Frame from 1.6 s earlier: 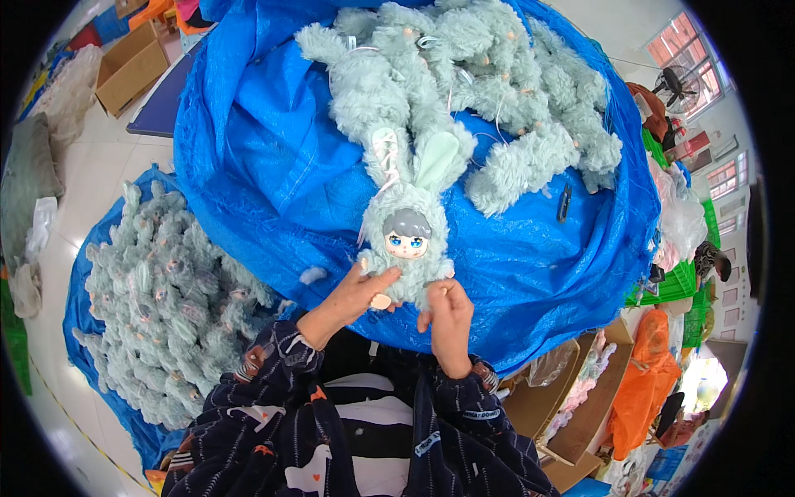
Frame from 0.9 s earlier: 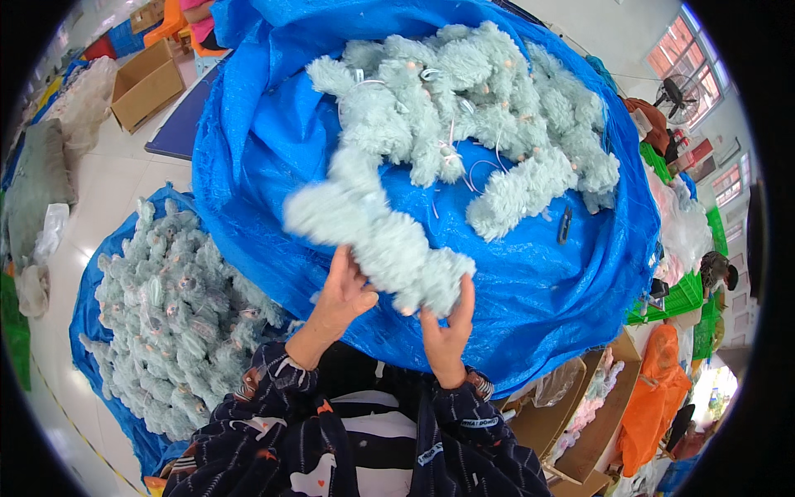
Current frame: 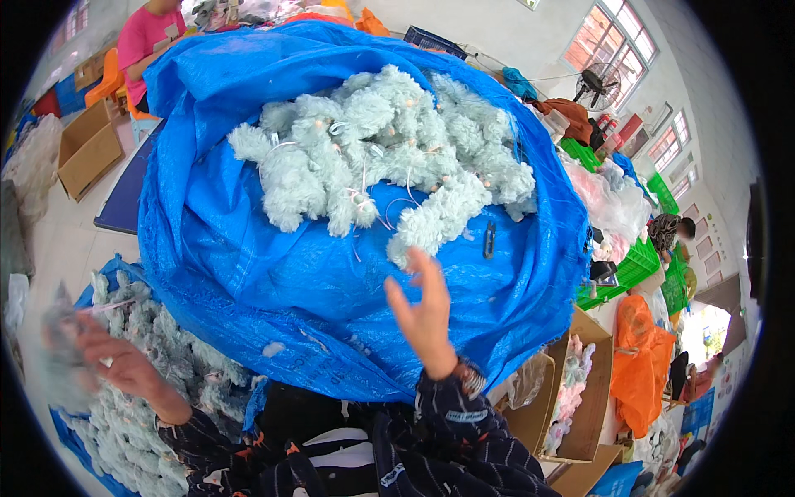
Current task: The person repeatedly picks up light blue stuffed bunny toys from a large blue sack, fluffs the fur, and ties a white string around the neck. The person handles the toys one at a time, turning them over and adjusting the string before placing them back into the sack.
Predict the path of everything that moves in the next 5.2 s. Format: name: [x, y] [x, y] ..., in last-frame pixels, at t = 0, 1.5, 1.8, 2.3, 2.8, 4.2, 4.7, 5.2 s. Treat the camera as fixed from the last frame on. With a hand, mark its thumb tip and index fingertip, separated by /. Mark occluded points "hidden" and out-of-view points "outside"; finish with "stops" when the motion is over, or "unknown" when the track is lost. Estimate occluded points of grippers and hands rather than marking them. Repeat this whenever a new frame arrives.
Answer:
light blue plush bunny: [437, 217] [355, 313] [358, 303] [343, 324] [355, 311] [336, 303] [302, 301] [303, 302]
left hand: [90, 349]/[86, 310] [350, 353]/[329, 314] [346, 346]/[333, 307] [316, 307]/[318, 292] [338, 346]/[340, 326] [346, 363]/[353, 352] [322, 340]/[292, 299] [319, 336]/[301, 299]
right hand: [388, 289]/[405, 257] [390, 285]/[375, 276] [348, 341]/[370, 300] [343, 352]/[355, 312] [353, 336]/[369, 299] [369, 352]/[372, 350] [346, 373]/[340, 365] [360, 359]/[361, 334]

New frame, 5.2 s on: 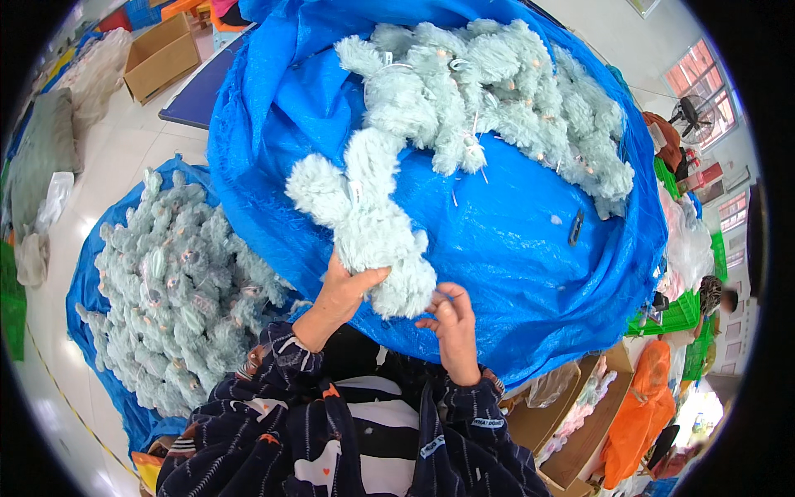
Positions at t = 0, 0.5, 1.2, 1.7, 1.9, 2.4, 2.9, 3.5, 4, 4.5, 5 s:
light blue plush bunny: [376, 234] [344, 234] hidden hidden hidden hidden hidden hidden hidden hidden hidden
light blue plush bunny: [455, 125] [455, 125] [485, 129] [456, 249] [446, 271] [399, 250] [387, 242] [373, 254] [410, 309] [430, 311] [442, 288]
light blue plush bunny: hidden hidden hidden [511, 149] [524, 183] [492, 181] [471, 160] [517, 169] [514, 175] stops
left hand: [390, 274]/[378, 230] [336, 261]/[338, 237] [355, 276]/[361, 235] [411, 275]/[428, 254] [420, 294]/[441, 283] [379, 270]/[368, 230] [379, 237]/[368, 204] [347, 257]/[349, 236] [391, 313]/[407, 283] [402, 345]/[417, 316] [392, 282]/[400, 283]
right hand: [422, 310]/[428, 284] [363, 309]/[382, 277] [540, 188]/[537, 177] [477, 332]/[447, 350] [470, 361]/[434, 342] [452, 250]/[477, 217] [437, 227]/[452, 198] [503, 220]/[517, 202] [455, 265]/[429, 258] [477, 255]/[474, 234] [435, 308]/[453, 271]

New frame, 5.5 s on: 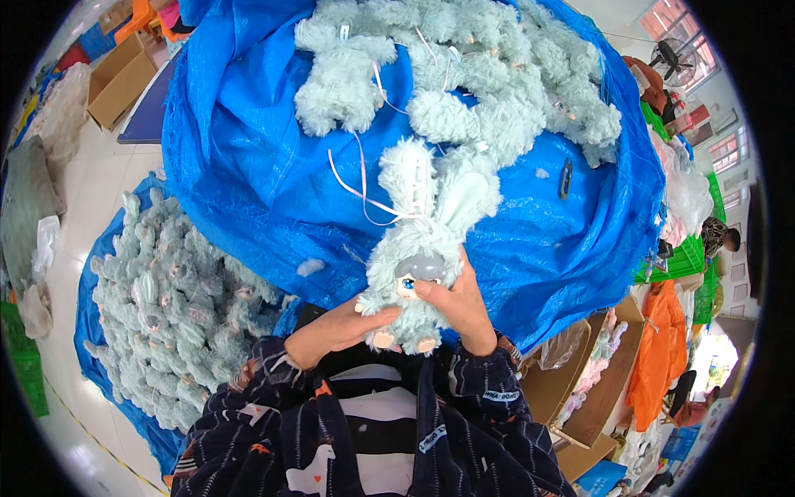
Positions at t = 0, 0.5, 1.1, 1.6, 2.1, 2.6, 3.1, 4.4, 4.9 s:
light blue plush bunny: [416, 258] [384, 247] [336, 236] [331, 214] [287, 208] [151, 238] hidden hidden hidden
light blue plush bunny: [487, 127] [487, 127] [487, 127] [487, 127] [487, 127] [487, 127] [485, 124] [399, 289] [376, 265]
left hand: [397, 315]/[408, 287] [382, 310]/[394, 280] [355, 292]/[357, 275] [358, 268]/[358, 246] [316, 263]/[310, 238] [166, 258]/[169, 233] [161, 256]/[168, 239] [406, 326]/[403, 273] [382, 272]/[373, 238]
right hand: [417, 280]/[430, 235] [425, 284]/[418, 275] [397, 279]/[385, 270] [357, 316]/[359, 297] [376, 300]/[371, 286] [483, 181]/[488, 166] [470, 170]/[505, 141] [454, 245]/[430, 241] [370, 309]/[392, 253]

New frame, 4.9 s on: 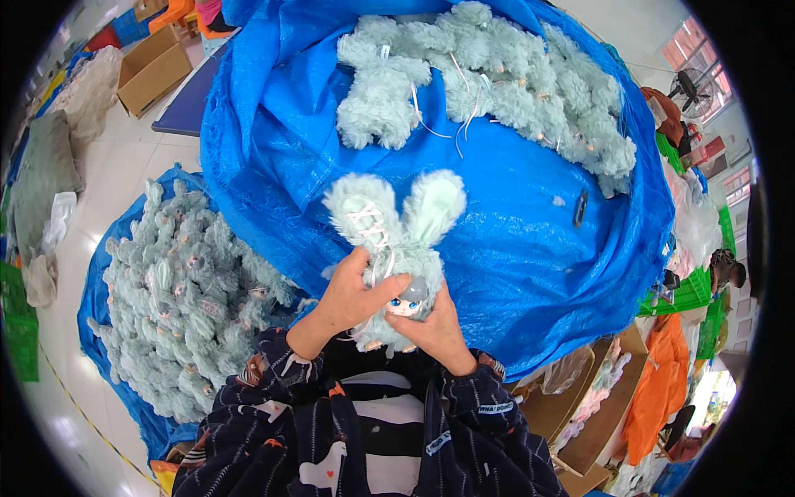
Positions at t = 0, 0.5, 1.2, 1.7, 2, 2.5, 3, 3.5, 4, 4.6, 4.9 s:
light blue plush bunny: [401, 273] [427, 261] [403, 240] [413, 231] [418, 229] [209, 226] hidden hidden hidden hidden hidden
light blue plush bunny: [380, 93] [380, 93] [380, 93] [380, 93] [380, 93] [380, 93] [380, 93] [397, 175] [395, 280] [430, 308] [434, 305]
left hand: [405, 281]/[399, 249] [314, 238]/[311, 215] [392, 297]/[400, 270] [410, 291]/[416, 269] [414, 294]/[421, 273] [265, 278]/[261, 246] [240, 243]/[248, 229] [345, 249]/[351, 213] [390, 331]/[410, 274] [418, 343]/[432, 301] [420, 348]/[436, 305]
right hand: [389, 316]/[414, 265] [411, 298]/[437, 259] [429, 304]/[435, 287] [461, 285]/[450, 277] [427, 315]/[432, 301] [411, 277]/[402, 262] [389, 148]/[413, 123] [429, 249]/[433, 215] [446, 311]/[440, 300] [478, 260]/[466, 257] [490, 256]/[477, 261]

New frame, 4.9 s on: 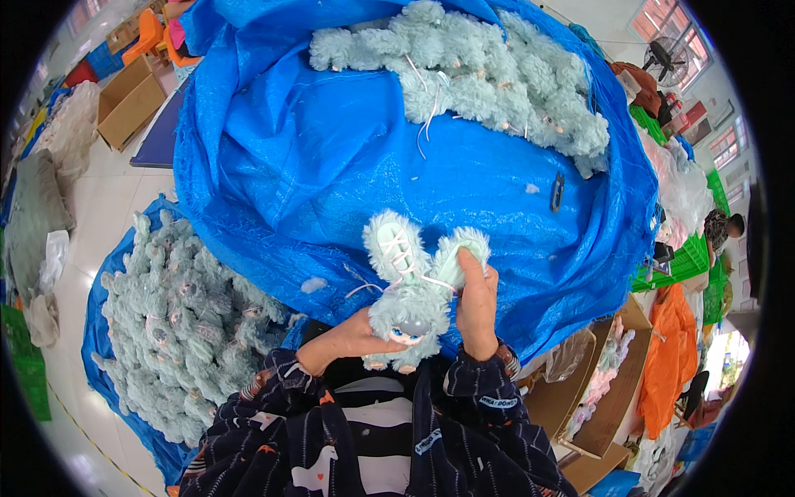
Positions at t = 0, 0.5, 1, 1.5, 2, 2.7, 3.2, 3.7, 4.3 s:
light blue plush bunny: [410, 308] [401, 291] [372, 285] [366, 281] [361, 279] [342, 283] [359, 272] [364, 256] [339, 230]
left hand: [405, 351]/[417, 307] [389, 337]/[397, 304] [334, 261]/[331, 246] [331, 246]/[322, 230] [314, 249]/[308, 218] [284, 250]/[277, 230] [311, 247]/[309, 230] [353, 305]/[338, 271] [344, 281]/[322, 249]
right hand: [464, 253]/[451, 259] [397, 333]/[413, 277] [393, 335]/[407, 287] [394, 332]/[407, 286] [392, 328]/[407, 284] [382, 337]/[394, 289] [387, 326]/[404, 278] [396, 319]/[422, 266] [408, 305]/[415, 285]

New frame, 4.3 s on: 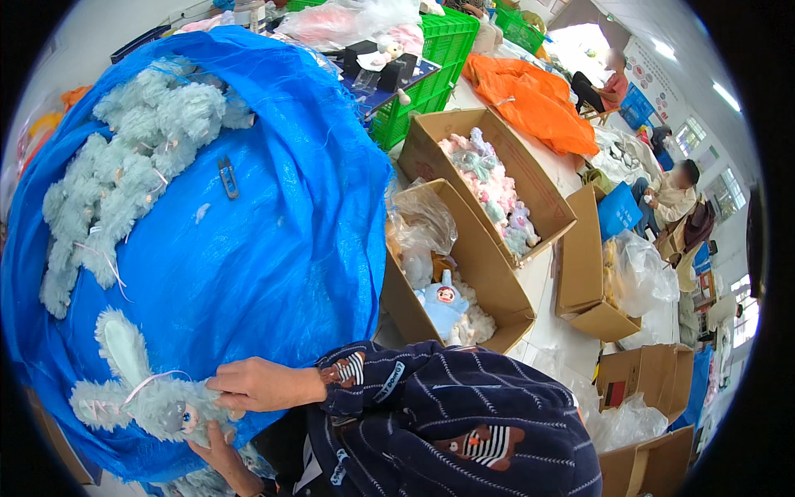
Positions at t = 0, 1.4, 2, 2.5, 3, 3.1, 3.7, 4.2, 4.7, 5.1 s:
light blue plush bunny: [161, 405] [144, 394] [156, 392] [147, 403] [165, 357] [164, 353] [173, 351] [185, 374] hidden hidden
left hand: [208, 418]/[184, 412] [189, 405]/[186, 391] [204, 413]/[200, 399] [193, 422]/[195, 406] [202, 389]/[195, 371] [197, 382]/[192, 364] [208, 374]/[205, 356] [214, 404]/[204, 388] outside [127, 408]/[129, 399]
right hand: [226, 404]/[213, 388] [221, 404]/[217, 390] [234, 410]/[229, 400] [223, 424]/[222, 421] [245, 398]/[228, 395] [241, 400]/[223, 392] [230, 402]/[218, 392] [236, 399]/[234, 395] [217, 356]/[216, 353] [191, 244]/[194, 242]

